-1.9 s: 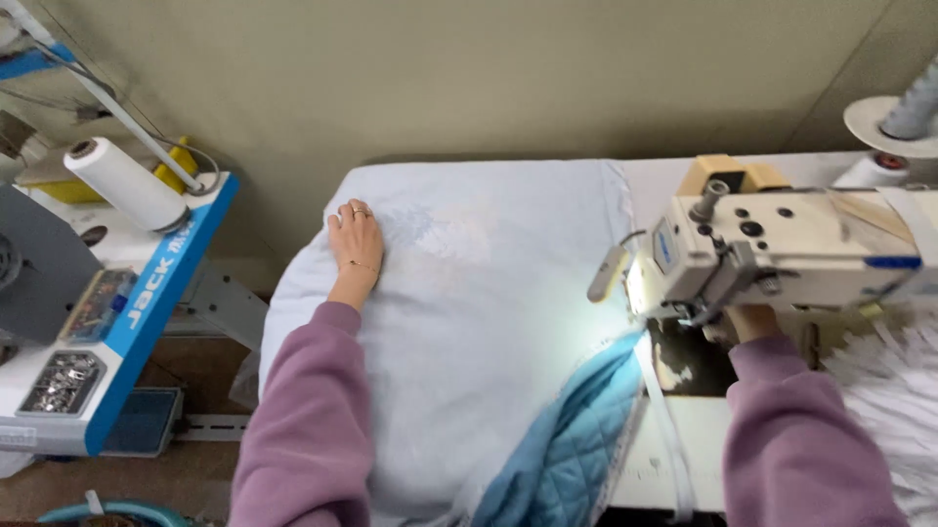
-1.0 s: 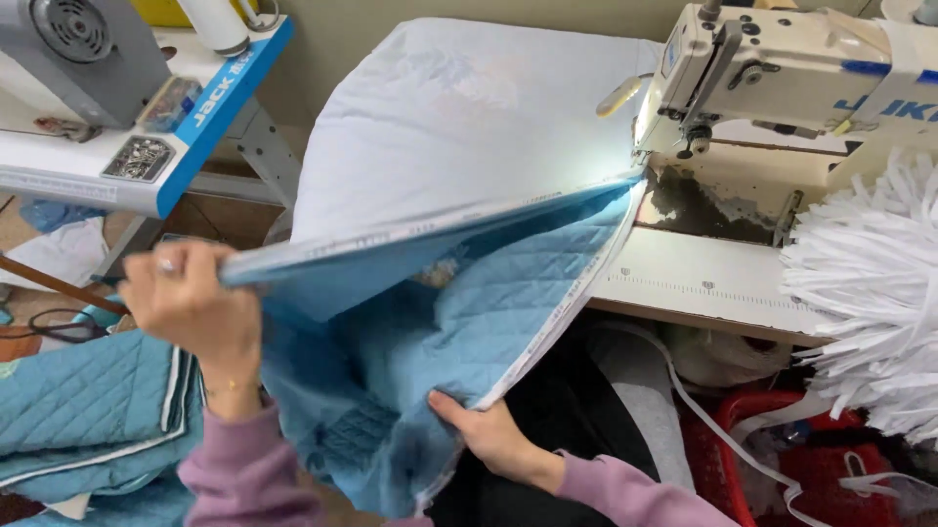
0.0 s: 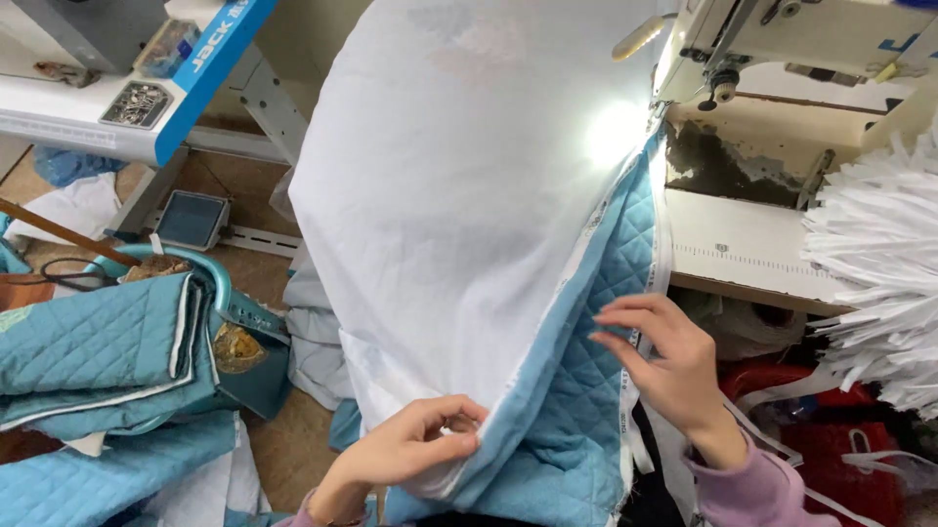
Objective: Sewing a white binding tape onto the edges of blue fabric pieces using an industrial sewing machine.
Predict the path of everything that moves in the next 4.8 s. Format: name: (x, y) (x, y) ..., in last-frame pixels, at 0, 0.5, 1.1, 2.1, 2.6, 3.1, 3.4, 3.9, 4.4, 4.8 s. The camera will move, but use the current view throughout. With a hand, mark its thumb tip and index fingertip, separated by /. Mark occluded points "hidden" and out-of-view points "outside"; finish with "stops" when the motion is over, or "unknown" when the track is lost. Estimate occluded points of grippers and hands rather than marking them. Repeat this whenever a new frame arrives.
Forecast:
blue quilted fabric piece with white backing: (498, 278) (490, 274) (497, 274) (493, 279) (496, 283) (491, 281) (488, 289) (480, 302) (470, 323) (464, 330)
left hand: (478, 437)/(493, 433) (477, 393)/(478, 365) (469, 439)/(486, 411) (479, 445)/(448, 434) (481, 450)/(472, 445) (460, 448)/(424, 439) (450, 457)/(412, 456) (339, 500)/(286, 516) (331, 497)/outside (333, 496)/outside
right hand: (593, 338)/(596, 323) (572, 277)/(574, 278) (619, 316)/(626, 306) (563, 318)/(561, 299) (560, 348)/(556, 345) (606, 359)/(600, 362) (496, 388)/(491, 382) (468, 447)/(465, 449) (461, 389)/(464, 392) (423, 421)/(417, 419)

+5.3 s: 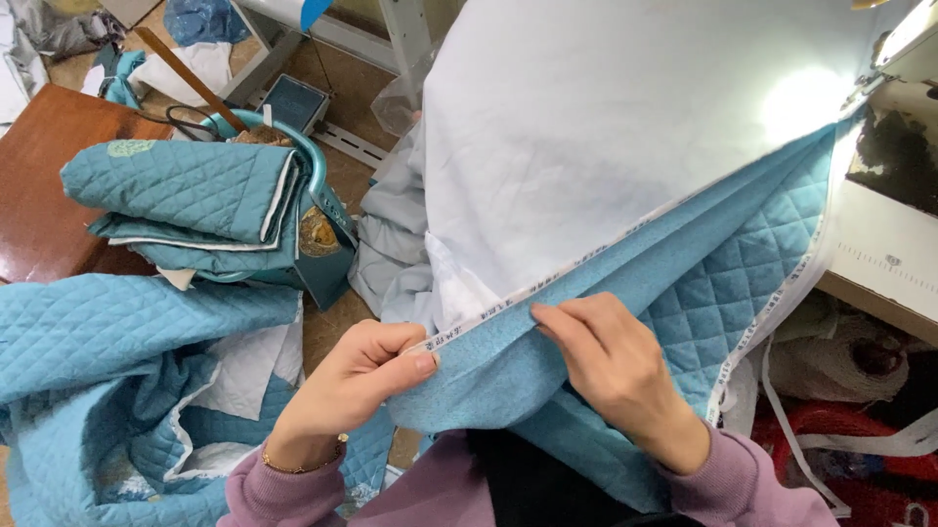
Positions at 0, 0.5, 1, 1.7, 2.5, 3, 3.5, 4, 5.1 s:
blue quilted fabric piece with white backing: (623, 249) (621, 240) (630, 238) (633, 230) (603, 203) (569, 215) (556, 206) (601, 208) (606, 237)
left hand: (434, 356)/(387, 375) (469, 316)/(417, 342) (550, 286)/(496, 314) (566, 242)/(517, 270) (448, 62)/(425, 52) (444, 34)/(436, 34) (445, 27)/(450, 24) (631, 472)/(635, 423) (605, 494)/(632, 501)
right hand: (550, 321)/(542, 308) (619, 333)/(613, 337) (566, 323)/(569, 318) (570, 315)/(567, 311) outside (721, 361)/(735, 352) (735, 426)/(742, 442) (676, 343)/(691, 352) (673, 427)/(671, 419)

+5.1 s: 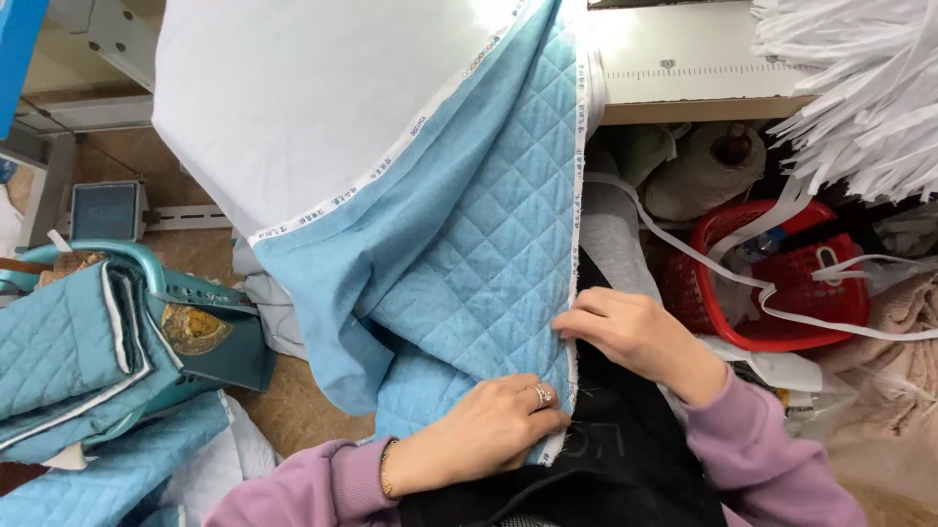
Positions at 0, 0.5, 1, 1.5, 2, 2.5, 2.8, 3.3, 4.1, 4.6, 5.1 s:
blue quilted fabric piece with white backing: (410, 190) (401, 194) (400, 197) (403, 194) (405, 190) (406, 186) (401, 182) (416, 147) (404, 145) (406, 140) (396, 138)
white binding tape strip: (598, 95) (598, 95) (598, 95) (598, 95) (598, 95) (598, 95) (598, 95) (609, 156) (588, 177) (581, 149) (568, 130)
left hand: (538, 426)/(564, 418) (536, 427)/(561, 421) (530, 422)/(562, 421) (536, 420)/(562, 421) (530, 417)/(539, 423) (549, 420)/(548, 422) (584, 367)/(579, 358) (567, 205)/(579, 191) (590, 402)/(600, 415) (448, 264)/(439, 237) (261, 238)/(236, 265)
right hand: (563, 331)/(558, 324) (628, 373)/(634, 381) (629, 372)/(631, 368) (574, 328)/(578, 330) (698, 365)/(696, 358) (646, 346)/(645, 348) (755, 418)/(740, 373) (605, 212)/(585, 231) (581, 332)/(557, 305) (565, 314)/(560, 306) (580, 310)/(564, 306)

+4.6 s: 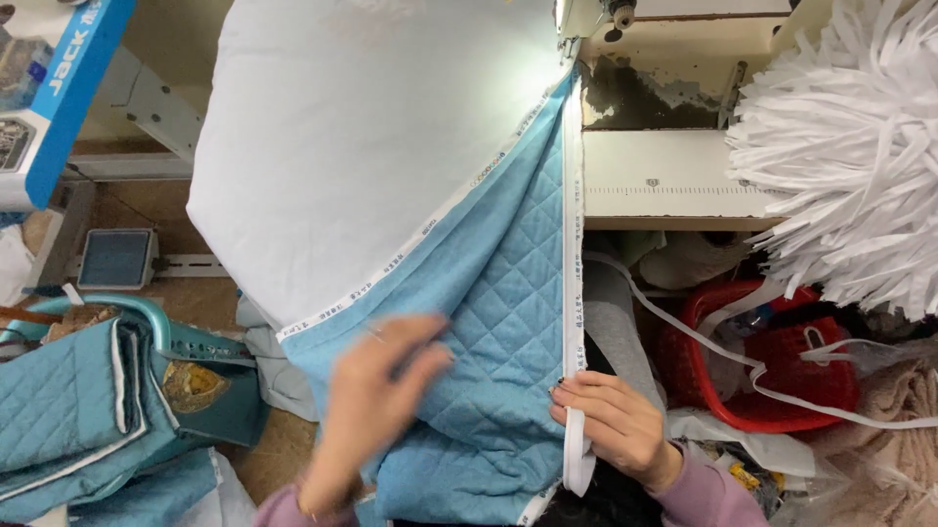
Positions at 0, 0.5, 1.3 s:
blue quilted fabric piece with white backing: (418, 249) (409, 252) (427, 227)
left hand: (450, 367)/(443, 339) (280, 338)/(255, 363) (598, 419)/(589, 434)
right hand: (558, 418)/(553, 409) (572, 417)/(557, 410) (574, 437)/(580, 429)

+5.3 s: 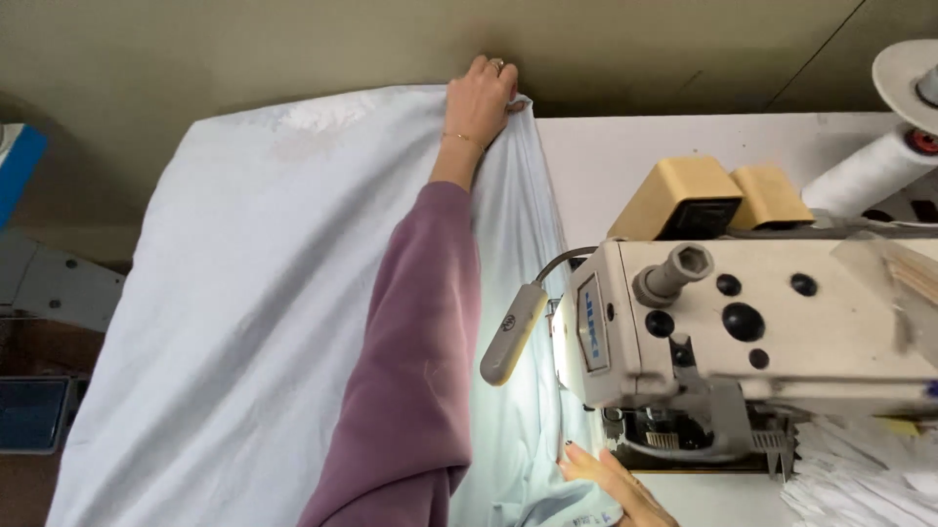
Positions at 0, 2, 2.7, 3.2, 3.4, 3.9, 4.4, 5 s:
blue quilted fabric piece with white backing: (315, 307) outside outside outside outside outside outside outside
left hand: (524, 101)/(505, 89) outside outside outside outside outside outside outside
right hand: outside/(560, 465) outside outside outside outside outside outside outside

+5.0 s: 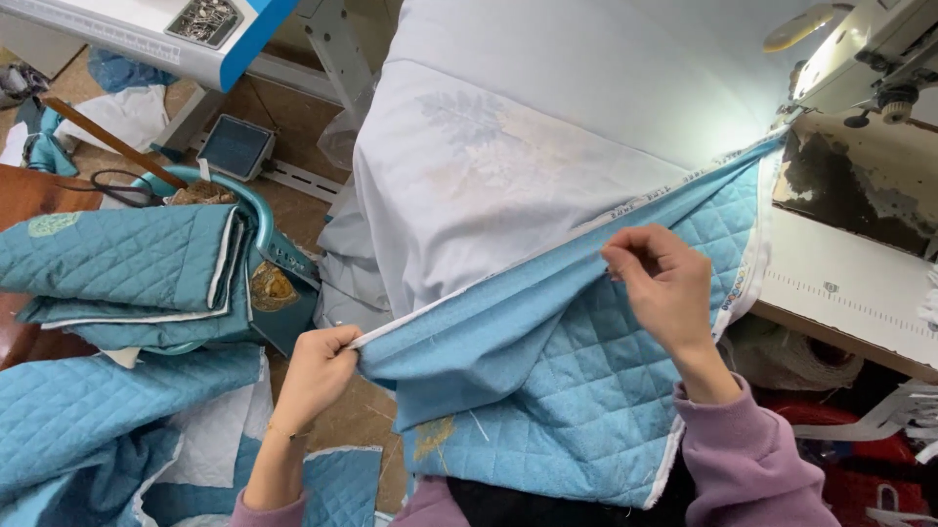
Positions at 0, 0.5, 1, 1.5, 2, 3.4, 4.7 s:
blue quilted fabric piece with white backing: (564, 249) (556, 257) (548, 279) (549, 266) (575, 252) (567, 251) (565, 257)
left hand: (346, 356)/(361, 366) (313, 389)/(316, 401) (318, 411)/(310, 425) (295, 341)/(302, 347) (594, 383)/(616, 378) (610, 475)/(620, 475) (599, 471)/(607, 479)
right hand: (596, 252)/(597, 254) (577, 264)/(577, 268) (457, 372)/(446, 354) (769, 368)/(771, 373) outside outside (764, 431)/(775, 432)

